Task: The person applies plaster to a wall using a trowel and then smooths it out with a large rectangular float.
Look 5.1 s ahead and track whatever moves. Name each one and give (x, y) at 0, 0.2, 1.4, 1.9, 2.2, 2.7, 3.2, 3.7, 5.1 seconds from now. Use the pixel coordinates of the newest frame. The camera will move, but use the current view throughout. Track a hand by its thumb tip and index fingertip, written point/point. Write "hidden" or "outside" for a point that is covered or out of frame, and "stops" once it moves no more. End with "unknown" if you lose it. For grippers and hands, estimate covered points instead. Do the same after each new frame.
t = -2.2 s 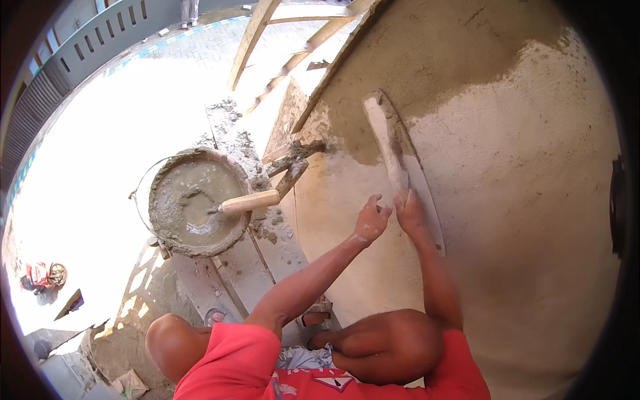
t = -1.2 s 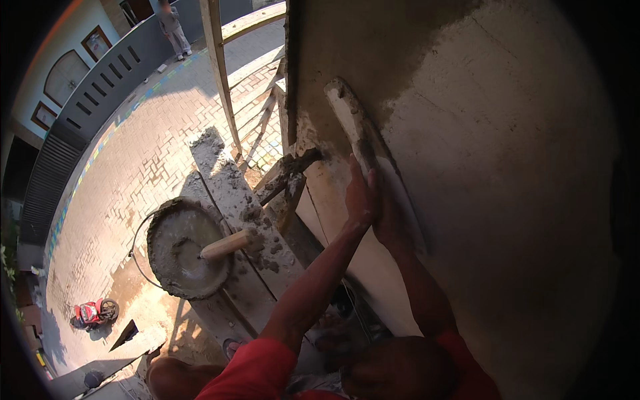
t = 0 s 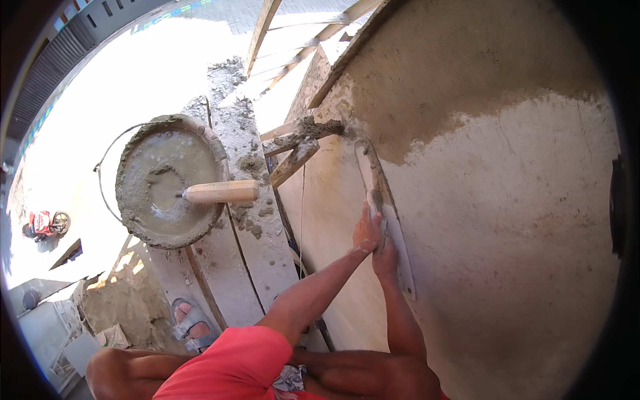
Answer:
large rectangular plastering float: (386, 215) (396, 188) (412, 128) (423, 126) (376, 189) (392, 196) (393, 213) (526, 145) (394, 237)
left hand: (380, 213)/(364, 199) (389, 195)/(372, 176) (409, 125)/(386, 109) (420, 136)/(394, 113) (368, 181)/(351, 174) (367, 211)/(354, 201) (339, 223)/(332, 206) (316, 220)/(312, 202) (310, 234)/(313, 221)
right hand: (375, 240)/(380, 231) (382, 223)/(388, 217) (395, 162)/(398, 161) (399, 168)/(409, 159) (361, 211)/(374, 205) (378, 224)/(390, 217) (379, 242)/(390, 236) (490, 195)/(481, 192) (380, 260)/(394, 253)

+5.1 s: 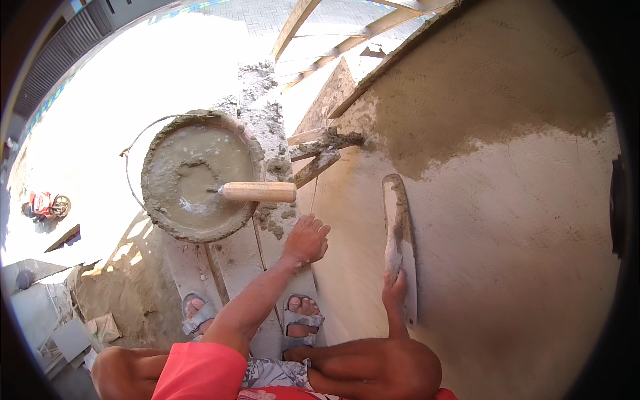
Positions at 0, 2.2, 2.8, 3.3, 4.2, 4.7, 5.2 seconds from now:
large rectangular plastering float: (400, 247) hidden hidden hidden (576, 123) (458, 152) (581, 123)

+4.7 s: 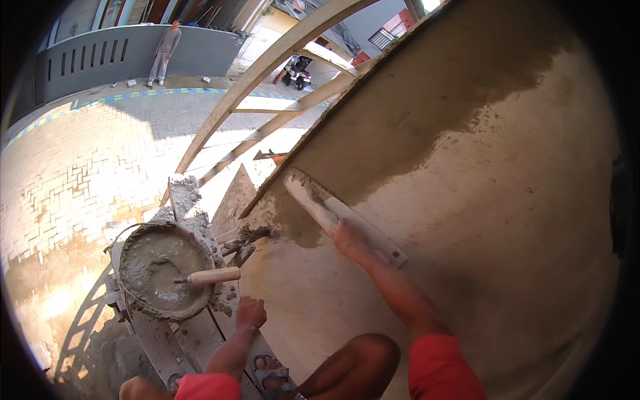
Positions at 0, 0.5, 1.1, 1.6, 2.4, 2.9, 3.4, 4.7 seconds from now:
large rectangular plastering float: (340, 217) (416, 161) (539, 104) (531, 160) (517, 193) (472, 192) (425, 217) (361, 266)
right hand: (331, 231)/(345, 226) (414, 165)/(427, 168) (543, 94)/(546, 109) (542, 164)/(547, 169) (532, 210)/(539, 206) (489, 205)/(500, 193) (445, 231)/(456, 227) (359, 275)/(370, 266)

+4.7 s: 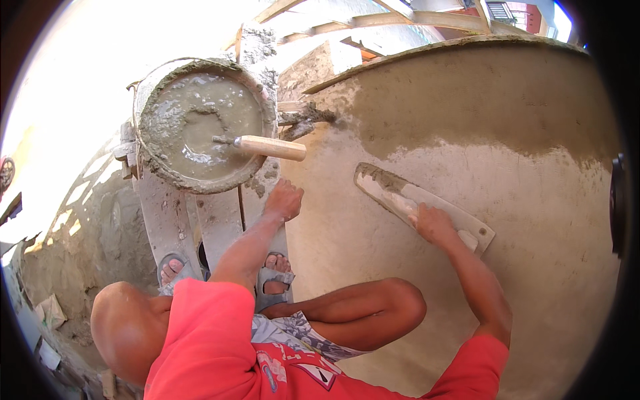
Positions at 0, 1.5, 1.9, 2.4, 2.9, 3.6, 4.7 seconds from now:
large rectangular plastering float: (420, 207) (348, 221) (351, 217) (344, 210) (341, 211) (335, 218) (337, 257)
wooden-handled trowel: (238, 142) (238, 142) (244, 144) (309, 106) (268, 134) (250, 153) (321, 197)
left hand: (297, 198)/(295, 198) (355, 234)/(336, 232) (355, 229)/(337, 226) (352, 223)/(332, 221) (349, 225)/(331, 223) (342, 229)/(324, 225) (338, 260)/(324, 256)
right hand: (415, 214)/(427, 211) (327, 163)/(327, 132) (274, 149)/(274, 135) (361, 116)/(360, 101) (304, 128)/(302, 118) (280, 169)/(283, 151) (350, 217)/(346, 200)

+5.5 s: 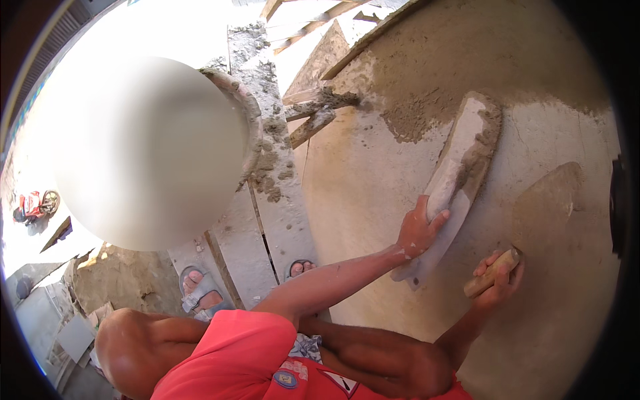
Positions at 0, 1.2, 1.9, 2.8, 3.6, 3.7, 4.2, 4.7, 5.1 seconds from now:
large rectangular plastering float: (453, 188) (414, 196) (411, 157) (426, 143) (390, 192) (393, 196) (413, 178) (427, 156) (445, 169)
wooden-handled trowel: (530, 228) (533, 219) (509, 217) (522, 216) (515, 221) (507, 216) (498, 203) (504, 212) (500, 207)
left hand: (444, 211)/(427, 202) (413, 195)/(405, 198) (410, 164)/(403, 170) (431, 155)/(416, 156) (392, 192)/(385, 197) (394, 196)/(386, 200) (415, 189)/(403, 190) (429, 178)/(414, 176) (440, 192)/(423, 185)
right hand: (505, 264)/(507, 245) (502, 266)/(508, 227) (489, 261)/(487, 247) (497, 263)/(504, 235) (486, 273)/(480, 249) (479, 269)/(477, 247) (478, 254)/(474, 238) (480, 258)/(478, 244) (480, 257)/(475, 245)

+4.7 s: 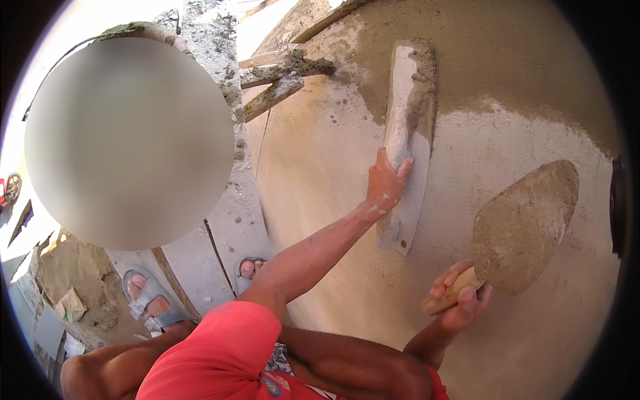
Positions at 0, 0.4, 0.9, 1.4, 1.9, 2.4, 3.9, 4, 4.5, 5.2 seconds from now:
large rectangular plastering float: (408, 142) (427, 160) (355, 179) (362, 164) (412, 106) (490, 120) hidden (599, 188) hidden hidden
wooden-handled trowel: (510, 243) (507, 237) (506, 240) (491, 241) (485, 236) (525, 276) (541, 320) (545, 325) (532, 336) hidden
left hand: (407, 169)/(388, 163) (419, 186)/(399, 175) (358, 178)/(352, 183) (362, 163)/(358, 170) (414, 98)/(403, 107) (476, 143)/(448, 123) (611, 186)/(602, 141) (586, 198)/(581, 156) unknown
right hand: (471, 289)/(466, 263) (471, 288)/(463, 265) (464, 294)/(453, 270) (459, 295)/(455, 267) (456, 292)/(458, 262) (484, 316)/(478, 284) (509, 349)/(514, 317) (513, 351)/(519, 319) (502, 357)/(513, 327) unknown

